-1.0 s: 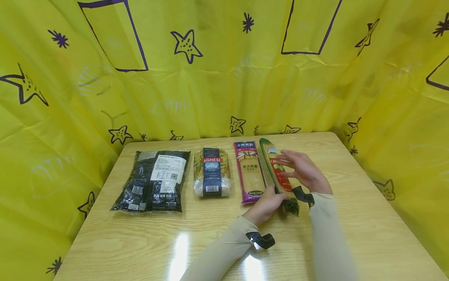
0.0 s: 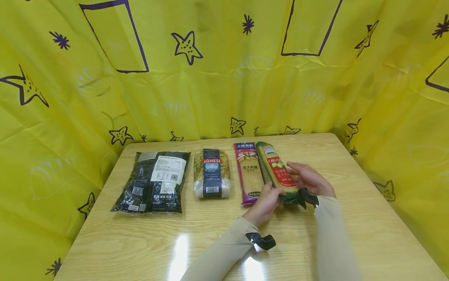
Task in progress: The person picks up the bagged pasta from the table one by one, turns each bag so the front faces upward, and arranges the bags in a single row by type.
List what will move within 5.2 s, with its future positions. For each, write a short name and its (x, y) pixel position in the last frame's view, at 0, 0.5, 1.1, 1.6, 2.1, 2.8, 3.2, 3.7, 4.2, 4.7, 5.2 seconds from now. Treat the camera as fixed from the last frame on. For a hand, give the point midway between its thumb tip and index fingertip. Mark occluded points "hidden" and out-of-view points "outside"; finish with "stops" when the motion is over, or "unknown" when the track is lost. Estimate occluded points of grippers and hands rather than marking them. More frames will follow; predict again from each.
left hand: (290, 187) (292, 186) (290, 183) (286, 182) (287, 181) (288, 176) (272, 166) (217, 156) (144, 160) (121, 174) (125, 178)
right hand: (289, 164) (292, 161) (291, 159) (292, 159) (291, 159) (296, 150) (285, 140) (248, 144) (202, 162) (188, 177) (184, 182)

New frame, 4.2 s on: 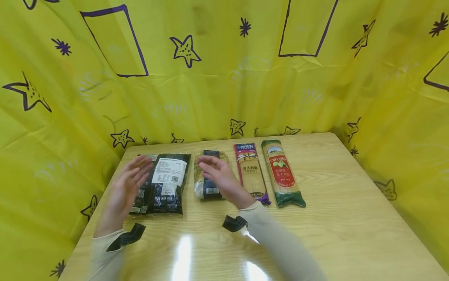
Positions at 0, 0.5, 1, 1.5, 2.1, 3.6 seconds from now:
left hand: (144, 162) (122, 176) (126, 180) (133, 182) (141, 184) (147, 185)
right hand: (202, 163) (188, 178) (185, 183) (177, 187) (178, 185) (181, 173)

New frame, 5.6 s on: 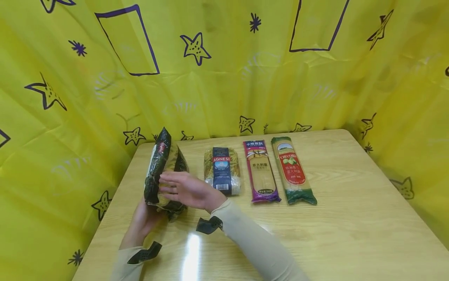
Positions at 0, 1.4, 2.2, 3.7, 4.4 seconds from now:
large black pasta bag: (166, 173) (152, 183) (152, 189) (165, 177) (166, 174)
right hand: (165, 175) (183, 179) (184, 186) (188, 174) (188, 171)

